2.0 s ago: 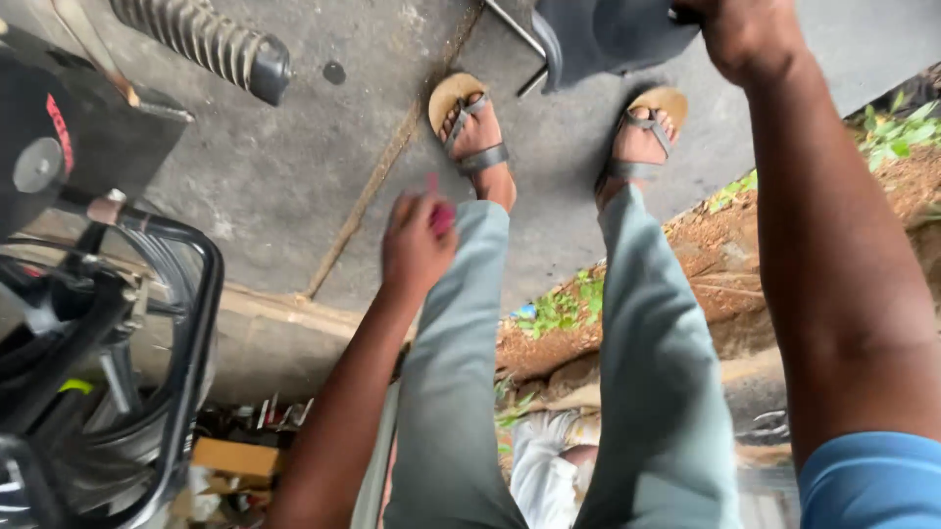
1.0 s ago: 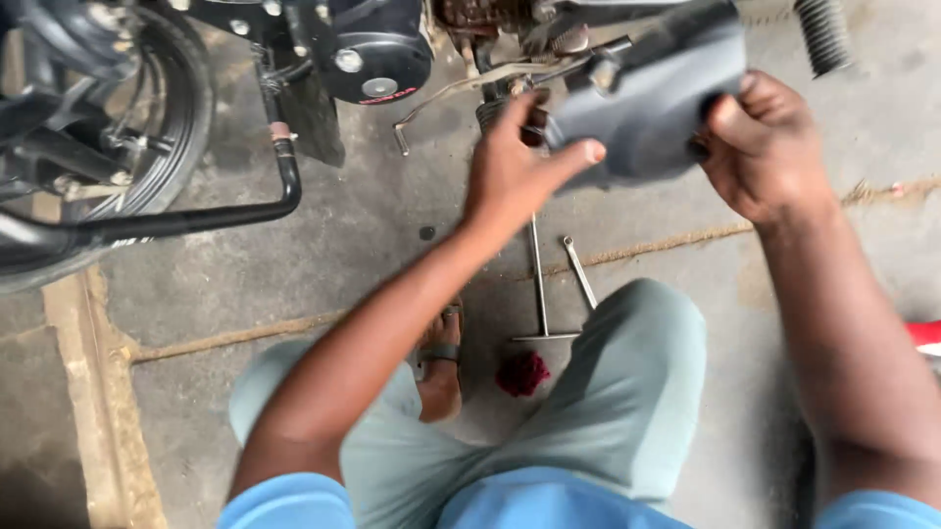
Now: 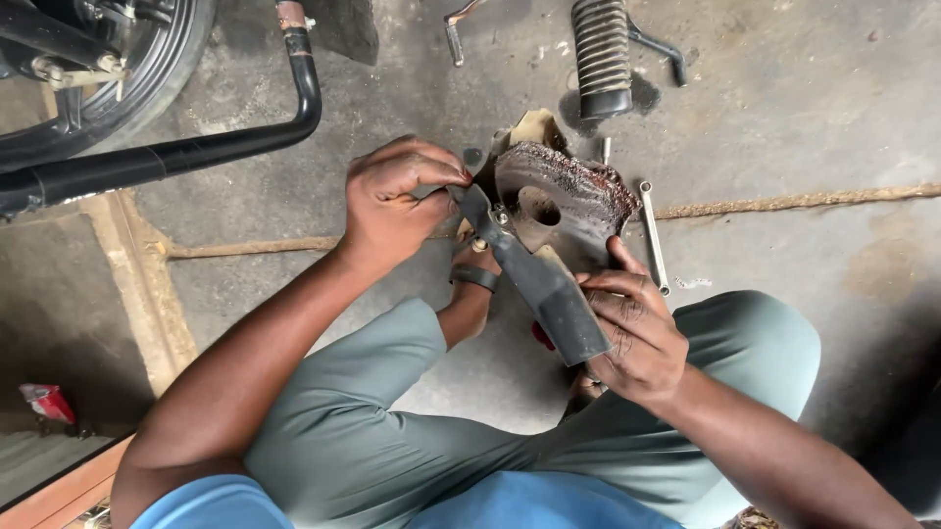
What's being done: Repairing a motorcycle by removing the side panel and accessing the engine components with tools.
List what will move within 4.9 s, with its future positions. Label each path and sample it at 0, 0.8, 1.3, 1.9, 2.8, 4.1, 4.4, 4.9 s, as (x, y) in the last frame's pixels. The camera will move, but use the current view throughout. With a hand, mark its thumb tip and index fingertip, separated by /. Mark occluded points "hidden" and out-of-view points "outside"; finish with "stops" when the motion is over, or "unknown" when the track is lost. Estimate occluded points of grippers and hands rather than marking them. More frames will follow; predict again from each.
black sprocket cover: (547, 235) (520, 209) (481, 210) (454, 218) outside outside outside outside
left hand: (454, 193)/(453, 180) (481, 194)/(471, 187) (439, 168)/(442, 152) (414, 161)/(426, 146) (389, 13)/outside outside outside outside
right hand: (556, 327)/(571, 305) (559, 238)/(554, 219) (472, 294)/(489, 259) (433, 298)/(446, 254) (659, 137)/(684, 123) (676, 165)/(698, 139) (669, 169)/(697, 139) (661, 173)/(691, 142)

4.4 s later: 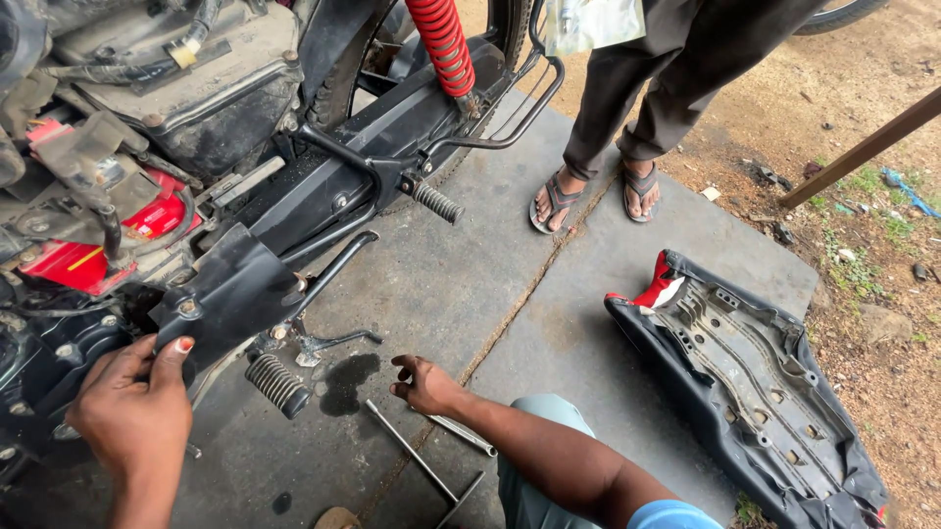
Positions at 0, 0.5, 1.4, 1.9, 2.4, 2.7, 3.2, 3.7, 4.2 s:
black sprocket cover: (228, 298) (234, 298) (230, 296) (231, 295) (295, 285) (244, 294) (239, 313) (244, 321) (240, 311)
left hand: (179, 348)/(159, 348) (190, 345)/(172, 345) (183, 347)/(167, 344) (182, 347)/(168, 343) (241, 345)/(222, 339) (187, 344)/(162, 341) (155, 346)/(157, 357) (146, 353)/(151, 362) (151, 338)/(149, 341)
right hand: (393, 388)/(397, 362) (392, 394)/(396, 366) (392, 405)/(394, 374) (393, 407)/(394, 378) (393, 416)/(390, 388) (391, 416)/(389, 389) (382, 400)/(375, 385) (270, 344)/(282, 271) (266, 335)/(265, 276)

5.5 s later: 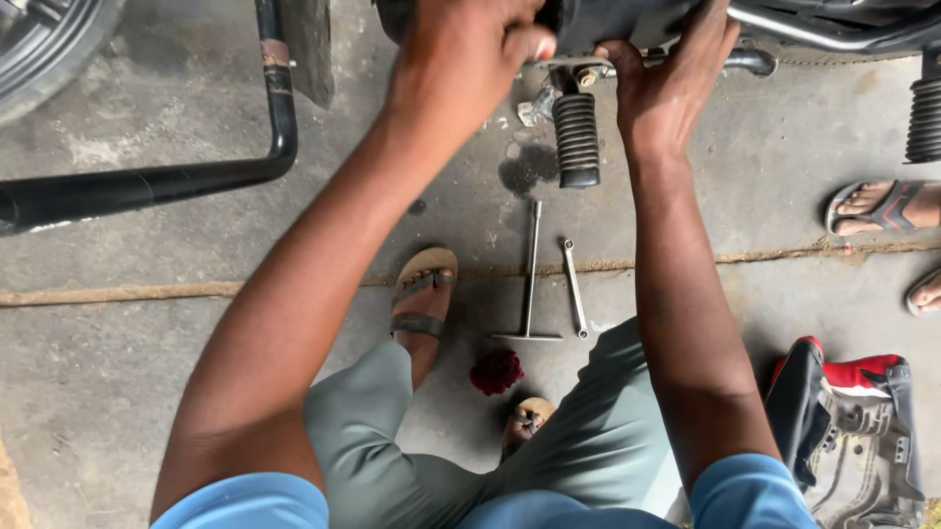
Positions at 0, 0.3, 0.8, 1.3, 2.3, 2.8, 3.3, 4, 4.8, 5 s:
maroon rag: (496, 370) (496, 370) (496, 370) (483, 369) (628, 239) (570, 253) (591, 305) (775, 357) (717, 313) (715, 308)
yellow and clear spark plug packet: hidden hidden hidden hidden hidden hidden hidden (866, 301) (779, 296) (788, 299)
left hand: (539, 38)/(525, 19) (509, 75)/(508, 65) (530, 58)/(520, 59) (495, 193)/(478, 184) (596, 226)/(596, 217) (600, 224)/(572, 217) (618, 272)/(636, 267) (817, 277)/(795, 279) (785, 256)/(749, 262) (789, 257)/(726, 255)
right hand: (603, 59)/outside (610, 50)/(728, 3) (606, 37)/outside (484, 348)/(542, 352) (601, 238)/(589, 228) unknown

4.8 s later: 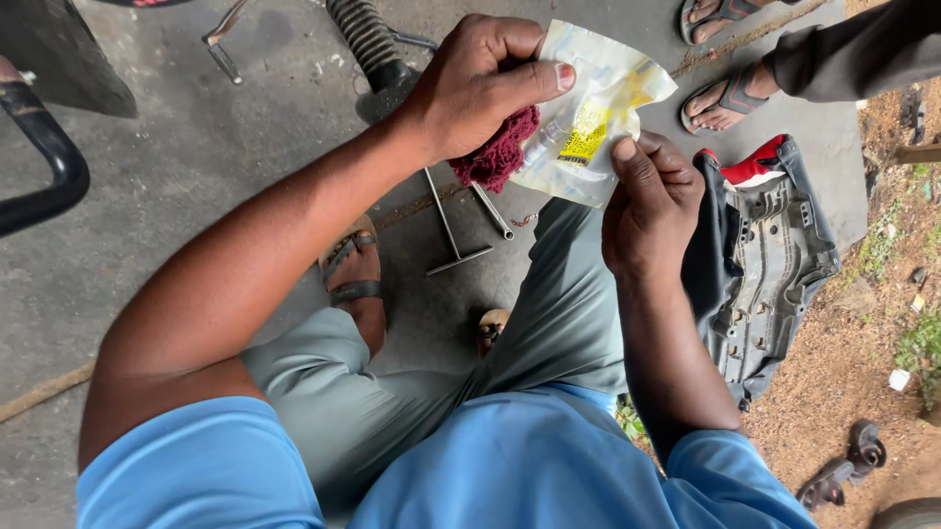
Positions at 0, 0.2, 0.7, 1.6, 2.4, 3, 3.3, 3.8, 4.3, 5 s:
maroon rag: (496, 151) (498, 148) (492, 153) (449, 158) (470, 190) (451, 165) (450, 163) (445, 163) (447, 165) (454, 177)
yellow and clear spark plug packet: (591, 118) (596, 116) (585, 127) (590, 138) (591, 151) (547, 162) (548, 157) (541, 157) (553, 149) (556, 162)
left hand: (565, 73)/(548, 95) (571, 73)/(527, 98) (573, 87)/(514, 104) (526, 99)/(523, 105) (539, 166)/(540, 148) (523, 137)/(527, 116) (508, 136)/(526, 108) (506, 136)/(524, 112) (511, 139)/(525, 112) (519, 161)/(525, 140)
right hand: (620, 152)/(613, 139) (623, 157)/(609, 135) (646, 154)/(618, 118) (635, 145)/(627, 113) (634, 158)/(617, 129) (592, 165)/(609, 143) (589, 179)/(620, 165) (583, 184)/(612, 168) (568, 186)/(584, 160) (573, 193)/(591, 179)

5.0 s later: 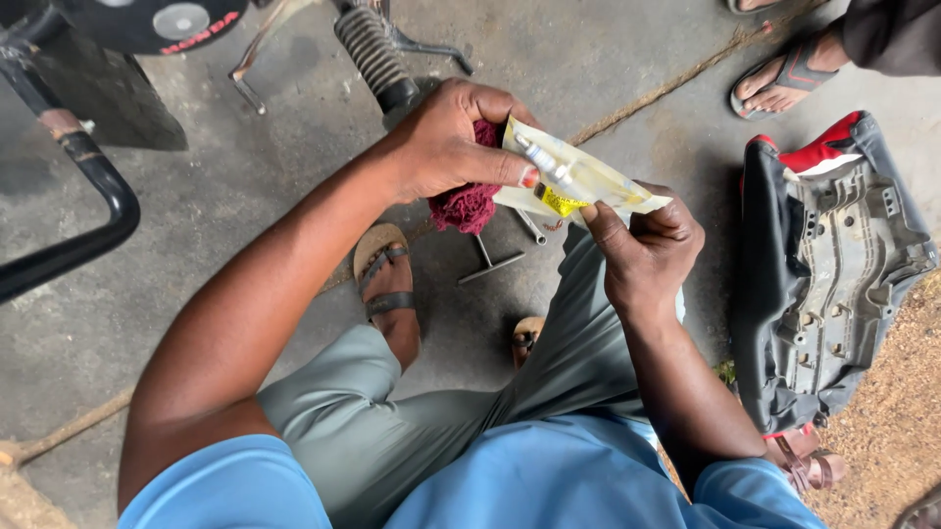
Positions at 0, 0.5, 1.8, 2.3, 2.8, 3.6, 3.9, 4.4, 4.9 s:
maroon rag: (465, 200) (429, 151) (444, 157) (536, 81) (477, 228) hidden hidden hidden outside
yellow and clear spark plug packet: (573, 176) (755, 88) hidden hidden hidden hidden hidden hidden hidden
left hand: (531, 180)/(538, 157) (480, 123)/(488, 88) (496, 112)/(500, 89) (570, 99)/(522, 9) (481, 178)/(472, 84) outside outside outside outside
right hand: (595, 207)/(614, 191) (778, 163)/(774, 146) unknown

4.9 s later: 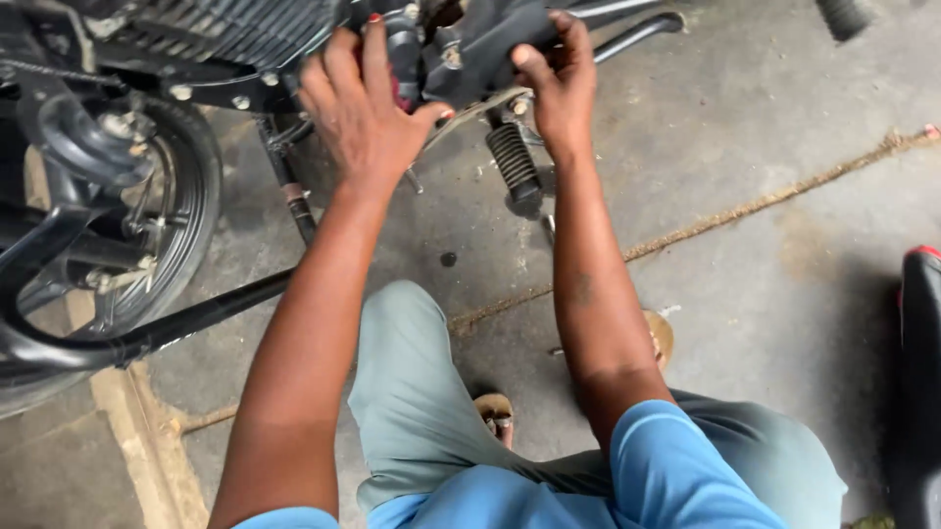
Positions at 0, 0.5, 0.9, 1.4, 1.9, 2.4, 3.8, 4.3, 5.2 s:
black sprocket cover: (488, 47) (492, 45) (505, 42) (477, 49) (482, 54) (473, 55) (465, 45) stops
maroon rag: (400, 91) (404, 91) (401, 94) (397, 98) (391, 99) (382, 103) (371, 84) (358, 80) (337, 74)
left hand: (438, 113)/(370, 23) (443, 116)/(376, 18) (449, 111)/(382, 17) (430, 117)/(366, 43) (423, 125)/(363, 42) (413, 120)/(351, 45) (406, 118)/(341, 40) unknown
right hand: (515, 49)/(539, 14) (518, 61)/(543, 33) (520, 55)/(547, 22) (438, 123)/(528, 25) (438, 122)/(537, 34) (427, 128)/(527, 29) outside outside outside

